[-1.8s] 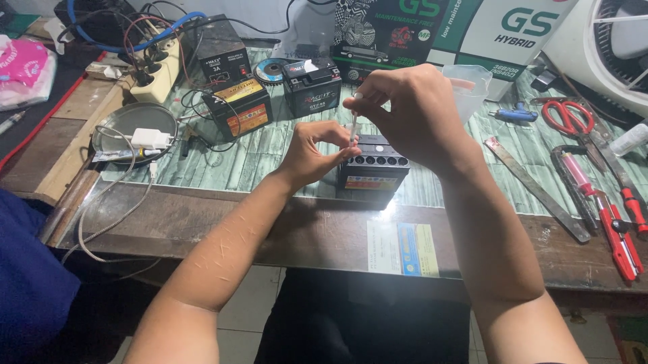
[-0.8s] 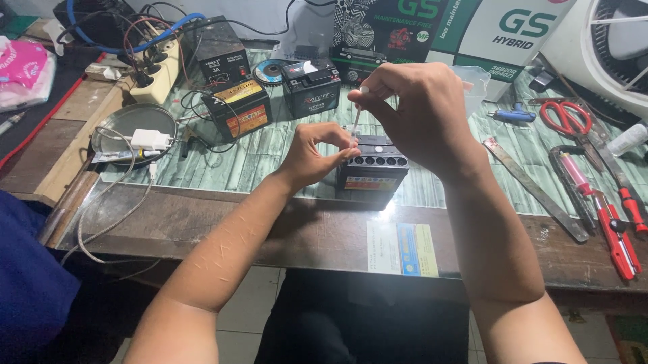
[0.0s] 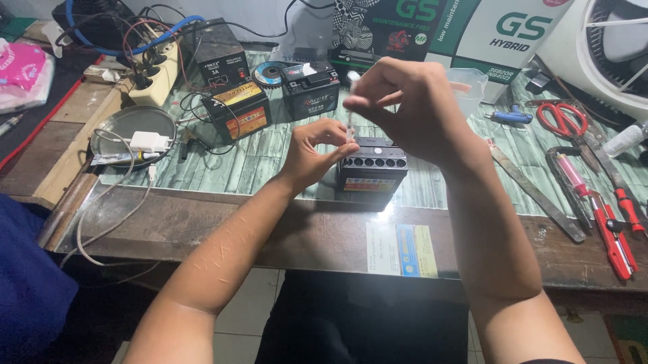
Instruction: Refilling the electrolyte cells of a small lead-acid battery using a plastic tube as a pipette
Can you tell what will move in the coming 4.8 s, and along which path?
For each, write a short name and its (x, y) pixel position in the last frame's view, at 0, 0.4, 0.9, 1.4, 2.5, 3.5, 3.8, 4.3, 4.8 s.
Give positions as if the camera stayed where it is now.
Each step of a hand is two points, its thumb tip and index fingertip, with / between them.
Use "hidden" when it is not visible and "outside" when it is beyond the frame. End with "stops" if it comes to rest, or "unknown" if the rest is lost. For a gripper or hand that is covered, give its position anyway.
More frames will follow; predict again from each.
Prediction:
thin clear plastic syringe with blue tip: (351, 117) (339, 83) (442, 62) (529, 44) (523, 49) (515, 50) (514, 51) (502, 64) hidden
left hand: (355, 146)/(347, 148) (343, 139)/(327, 99) (350, 138)/(340, 112) (357, 147)/(353, 128) (357, 154)/(358, 138) stops
right hand: (344, 108)/(361, 99) (338, 105)/(349, 92) unknown

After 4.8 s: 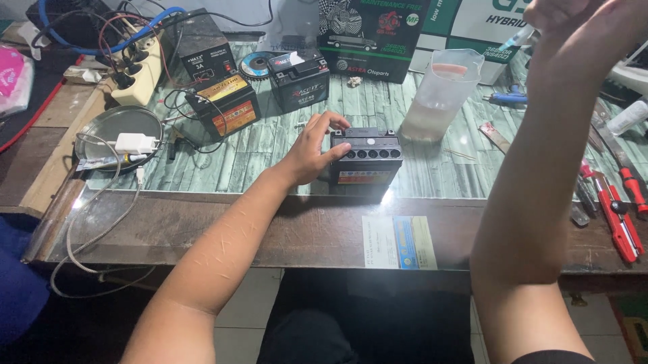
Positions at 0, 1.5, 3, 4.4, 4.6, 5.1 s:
thin clear plastic syringe with blue tip: hidden (410, 114) (385, 118) hidden hidden hidden
left hand: (348, 144)/(348, 130) (324, 124)/(339, 122) (348, 129)/(350, 111) (395, 114)/(388, 119) (401, 100)/(392, 111) (397, 108)/(387, 121)

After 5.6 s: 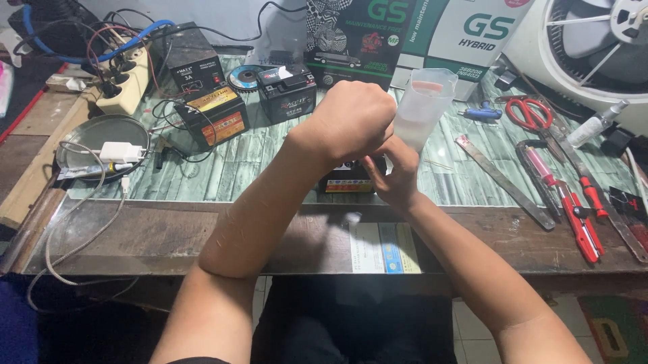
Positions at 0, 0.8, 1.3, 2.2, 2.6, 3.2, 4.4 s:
left hand: (379, 118)/(371, 128) (381, 124)/(379, 120) (383, 119)/(385, 114) (377, 128)/(378, 126) (377, 124)/(382, 123) (379, 116)/(385, 116) (367, 122)/(380, 120)
right hand: (362, 152)/(364, 154) (364, 147)/(362, 151) (364, 149)/(364, 153) (368, 149)/(373, 149) (366, 149)/(369, 150) (366, 148)/(371, 154) (372, 149)/(381, 158)

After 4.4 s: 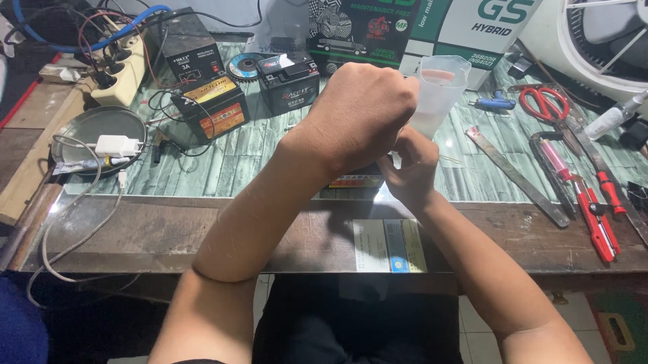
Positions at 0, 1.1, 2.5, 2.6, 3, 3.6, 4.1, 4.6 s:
thin clear plastic syringe with blue tip: hidden hidden hidden hidden hidden hidden (454, 71) (498, 18)
left hand: (374, 116)/(388, 115) (380, 100)/(394, 99) (416, 77)/(411, 91) (421, 76)/(412, 91) (422, 73)/(412, 89) (426, 93)/(416, 93) (449, 48)/outside outside
right hand: (379, 145)/(388, 155) (375, 145)/(381, 150) (377, 145)/(380, 146) (379, 144)/(381, 145) (377, 145)/(379, 141) (377, 146)/(381, 135) (420, 106)/(433, 86) outside/(501, 25)

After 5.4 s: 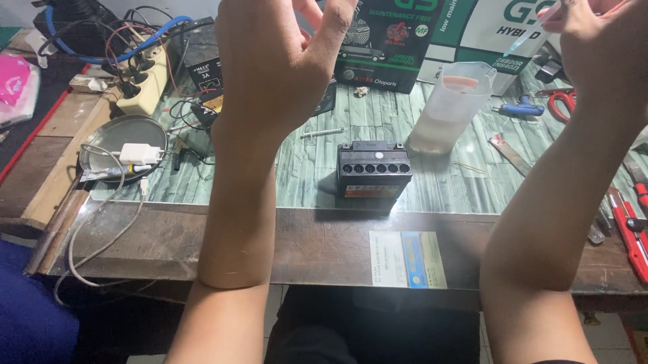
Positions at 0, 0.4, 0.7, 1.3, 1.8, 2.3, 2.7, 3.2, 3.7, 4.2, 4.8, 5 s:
thin clear plastic syringe with blue tip: (549, 14) (527, 23) (520, 23) (521, 18) (517, 20) (424, 113) (407, 117) (403, 135) (405, 141) stops
left hand: outside/(328, 1) outside/(338, 12) (363, 0)/(334, 14) (356, 0)/(333, 10) outside/(302, 16) (403, 103)/(381, 75) (396, 105)/(368, 77) (385, 109)/(356, 100) (392, 140)/(402, 134) (412, 159)/(403, 158) stops
right hand: outside/(533, 14) outside outside outside (550, 8)/(531, 19) (417, 108)/(441, 83) (398, 113)/(420, 94) (400, 133)/(408, 115) (410, 136)/(412, 131) (421, 127)/(418, 131) (415, 125)/(412, 134) (413, 121)/(409, 129)

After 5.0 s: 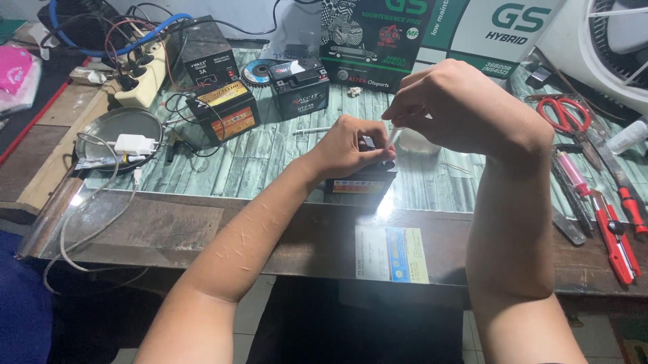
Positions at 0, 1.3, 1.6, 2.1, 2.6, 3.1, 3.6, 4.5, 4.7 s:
left hand: (398, 156)/(389, 156) (392, 144)/(390, 139) (393, 149)/(393, 137) (390, 146)/(388, 140) (388, 145)/(388, 139) (391, 147)/(390, 143) stops
right hand: (397, 120)/(393, 128) (395, 118)/(406, 117) (389, 124)/(398, 126) (387, 122)/(397, 125) (391, 118)/(407, 121) (402, 115)/(407, 118) (403, 106)/(404, 113) (396, 100)/(401, 104) (396, 98)/(400, 104)

